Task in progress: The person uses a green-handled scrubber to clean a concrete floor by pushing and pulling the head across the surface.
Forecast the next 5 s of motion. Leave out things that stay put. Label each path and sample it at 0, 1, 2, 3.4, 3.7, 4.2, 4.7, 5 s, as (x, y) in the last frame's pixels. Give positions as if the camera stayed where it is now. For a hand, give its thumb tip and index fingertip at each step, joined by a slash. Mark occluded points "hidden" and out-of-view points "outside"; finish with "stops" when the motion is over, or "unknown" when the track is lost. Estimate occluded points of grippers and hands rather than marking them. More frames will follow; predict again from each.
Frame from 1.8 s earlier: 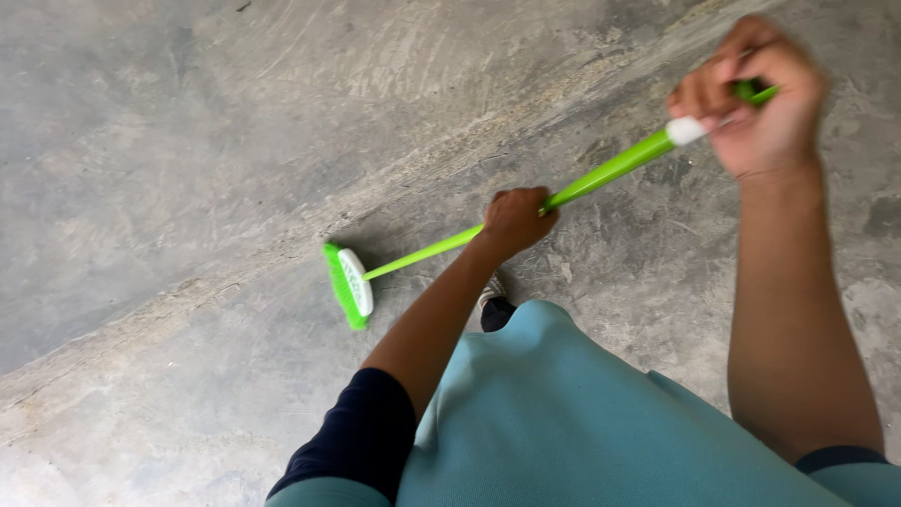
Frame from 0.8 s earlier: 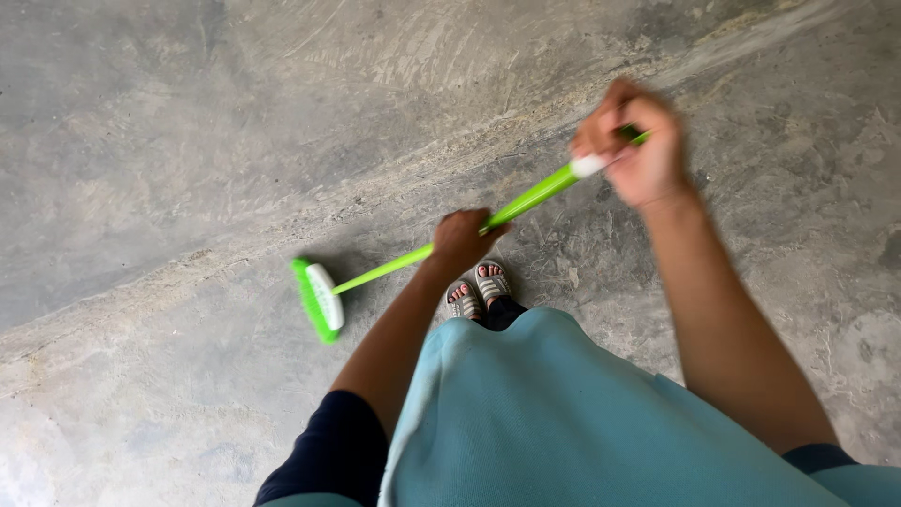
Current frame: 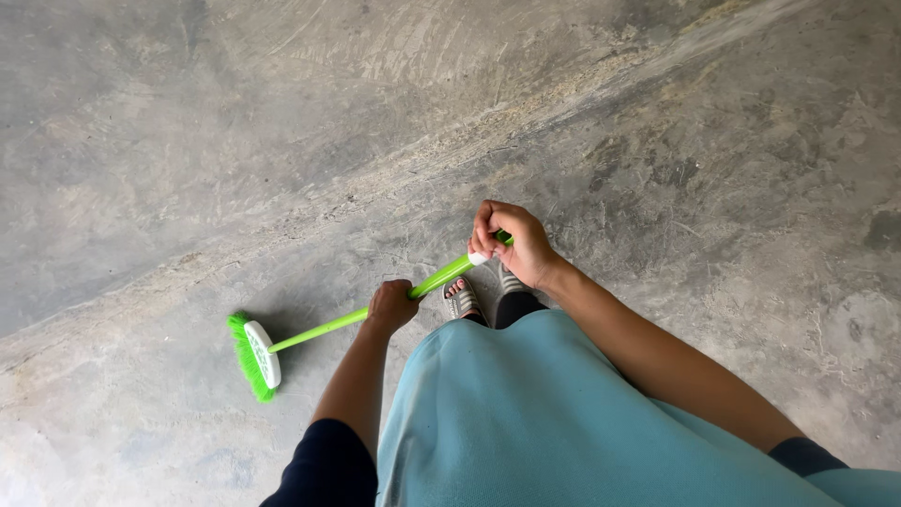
green and white long-handled scrub broom: (418, 292) (466, 271) (594, 187) (599, 192) (618, 181) (505, 242) (465, 251) (584, 210)
left hand: (423, 295)/(414, 297) (466, 276)/(455, 278) (589, 181)/(572, 199) (597, 185)/(584, 186) (614, 173)/(601, 184) (505, 234)/(498, 234) (465, 244)/(455, 245) (576, 208)/(563, 208)
right hand: (495, 224)/(491, 230) (564, 202)/(562, 216) outside outside outside (643, 118)/(635, 142) (574, 149)/(565, 167) (840, 19)/(810, 67)

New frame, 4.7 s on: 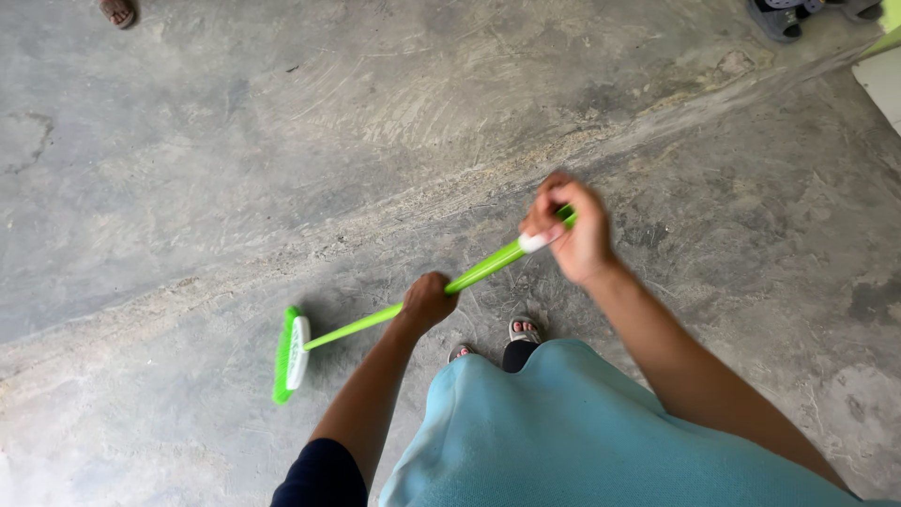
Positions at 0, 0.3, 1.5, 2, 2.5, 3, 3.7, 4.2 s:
green and white long-handled scrub broom: (455, 286) (567, 254) (528, 258) (581, 254) (471, 317) (621, 247) (439, 355) (626, 288)
left hand: (457, 287)/(447, 287) (564, 261)/(552, 260) (519, 262)/(510, 267) (572, 256)/(560, 256) (464, 325)/(459, 328) (617, 250)/(600, 250) (436, 359)/(432, 361) (618, 292)/(606, 292)
right hand: (557, 190)/(548, 205) (769, 94)/(748, 129) (674, 123)/(659, 143) (748, 85)/(732, 119) (554, 231)/(545, 246) (858, 58)/(834, 105) (507, 277)/(500, 295) (848, 129)/(822, 172)

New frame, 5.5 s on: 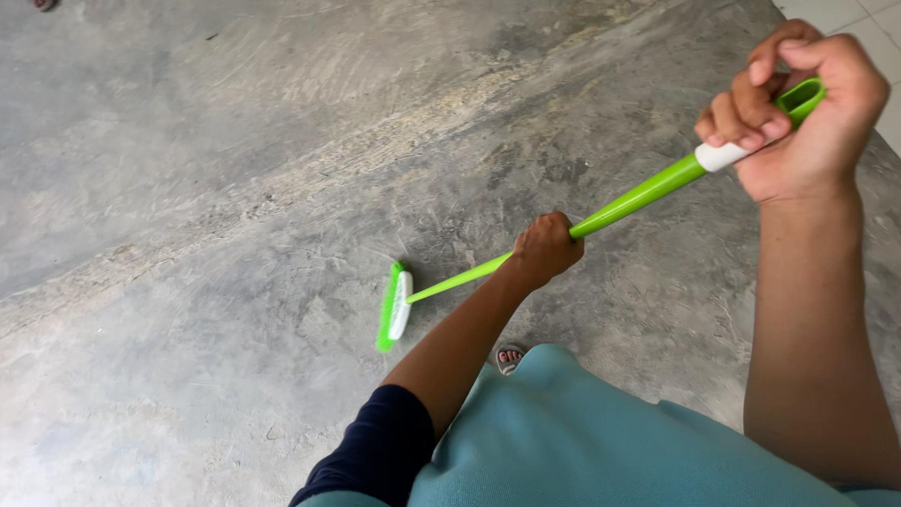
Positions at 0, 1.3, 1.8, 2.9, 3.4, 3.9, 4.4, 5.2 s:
green and white long-handled scrub broom: (579, 231) (610, 246) (469, 303) (533, 292) (378, 369) (579, 286) (488, 348) (506, 335)
left hand: (575, 237)/(560, 236) (608, 250)/(591, 252) (472, 297)/(466, 298) (533, 287)/(526, 285) (383, 363)/(381, 367) (576, 283)/(564, 284) (496, 334)/(489, 330) (509, 323)/(501, 329)
right hand: (794, 54)/(766, 92) (870, 30)/(841, 101) (551, 185)/(550, 213) (678, 155)/(665, 190) (426, 300)/(425, 325) (803, 113)/(781, 157) (586, 224)/(582, 257) (633, 210)/(619, 242)

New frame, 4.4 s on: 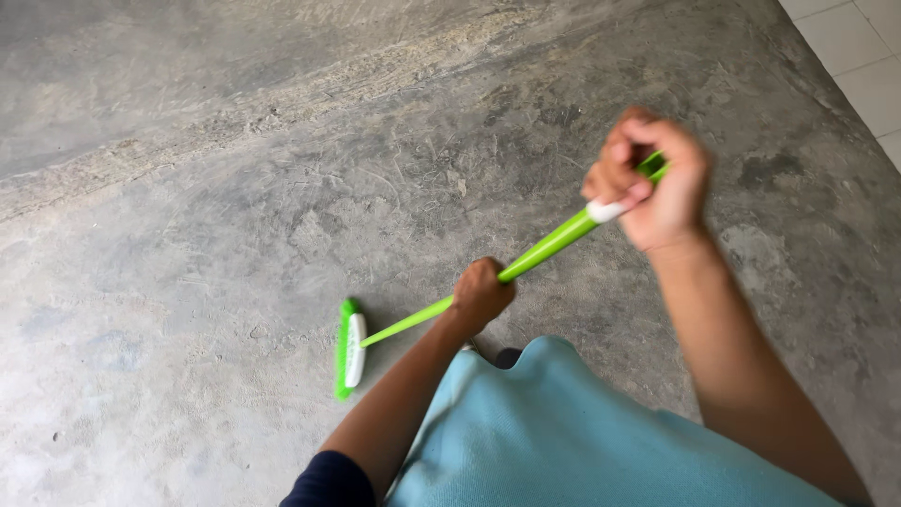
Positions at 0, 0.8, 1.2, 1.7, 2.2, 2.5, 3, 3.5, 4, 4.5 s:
green and white long-handled scrub broom: (507, 275) (525, 264) (560, 260) (400, 335) (572, 272) (585, 286) (437, 345) (496, 320) (513, 338) (405, 384)
left hand: (506, 276)/(500, 272) (520, 266)/(511, 272) (554, 258)/(546, 265) (400, 333)/(397, 336) (568, 268)/(560, 278) (580, 279)/(570, 282) (437, 339)/(431, 343) (499, 310)/(491, 313) (514, 326)/(506, 322) (405, 374)/(401, 378)
right hand: (639, 122)/(631, 156) (682, 117)/(663, 150) (733, 114)/(712, 154) (464, 264)/(466, 290) (786, 105)/(767, 151) (797, 127)/(776, 176) (515, 268)/(512, 290) (620, 205)/(607, 231) (647, 229)/(635, 261) (474, 324)/(473, 349)

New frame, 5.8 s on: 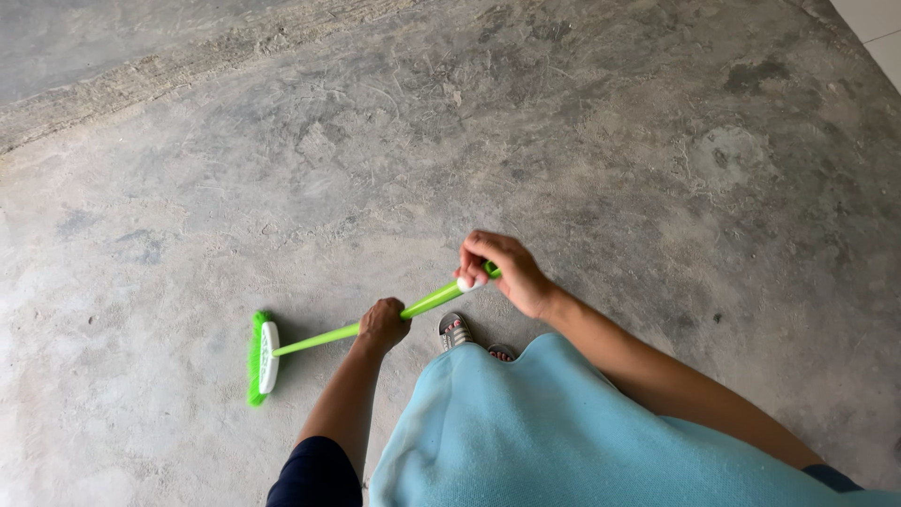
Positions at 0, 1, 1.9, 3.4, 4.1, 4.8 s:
green and white long-handled scrub broom: (410, 311) (482, 287) (504, 272) (478, 270) (551, 260) (397, 321)
left hand: (406, 319)/(401, 321) (478, 291)/(471, 292) (497, 275)/(489, 282) (473, 269)/(469, 279) (544, 263)/(533, 261) (399, 325)/(393, 325)
right hand: (475, 240)/(471, 266) (584, 200)/(580, 232) (638, 160)/(617, 195) (586, 167)/(581, 207) (714, 119)/(689, 168) (441, 263)/(445, 281)

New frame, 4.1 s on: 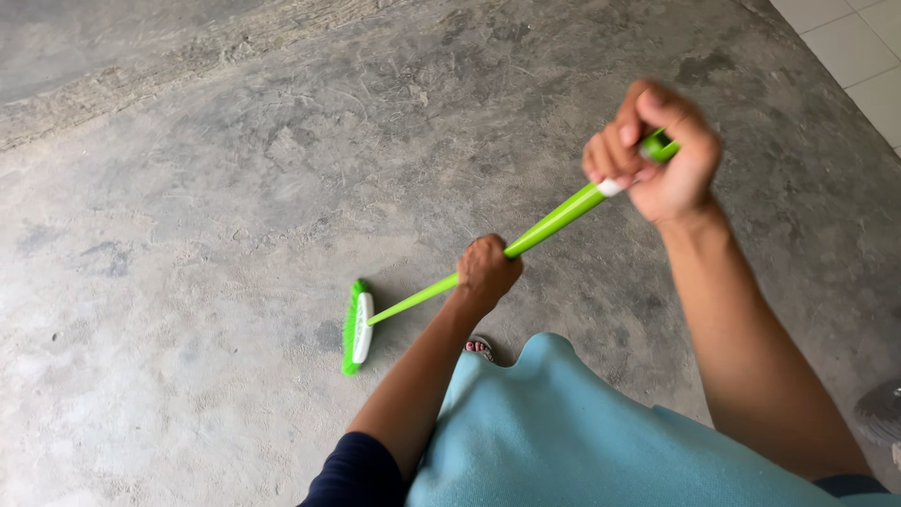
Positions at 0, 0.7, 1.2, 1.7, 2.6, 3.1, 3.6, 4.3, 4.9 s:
green and white long-handled scrub broom: (514, 249) (366, 322) (485, 244) (524, 249) (377, 306) (521, 233) (412, 276) (396, 278) (446, 244)
left hand: (510, 254)/(500, 252) (370, 326)/(365, 327) (477, 248)/(473, 256) (515, 260)/(504, 260) (375, 304)/(375, 310) (524, 230)/(511, 235) (416, 272)/(411, 274) (400, 274)/(398, 281) (455, 236)/(445, 239)
right hand: (655, 97)/(636, 148) (403, 259)/(409, 277) (605, 99)/(601, 137) (651, 115)/(639, 147) (419, 224)/(417, 243) (676, 54)/(657, 105) (467, 177)/(462, 196) (450, 143)/(443, 169) (517, 86)/(512, 123)

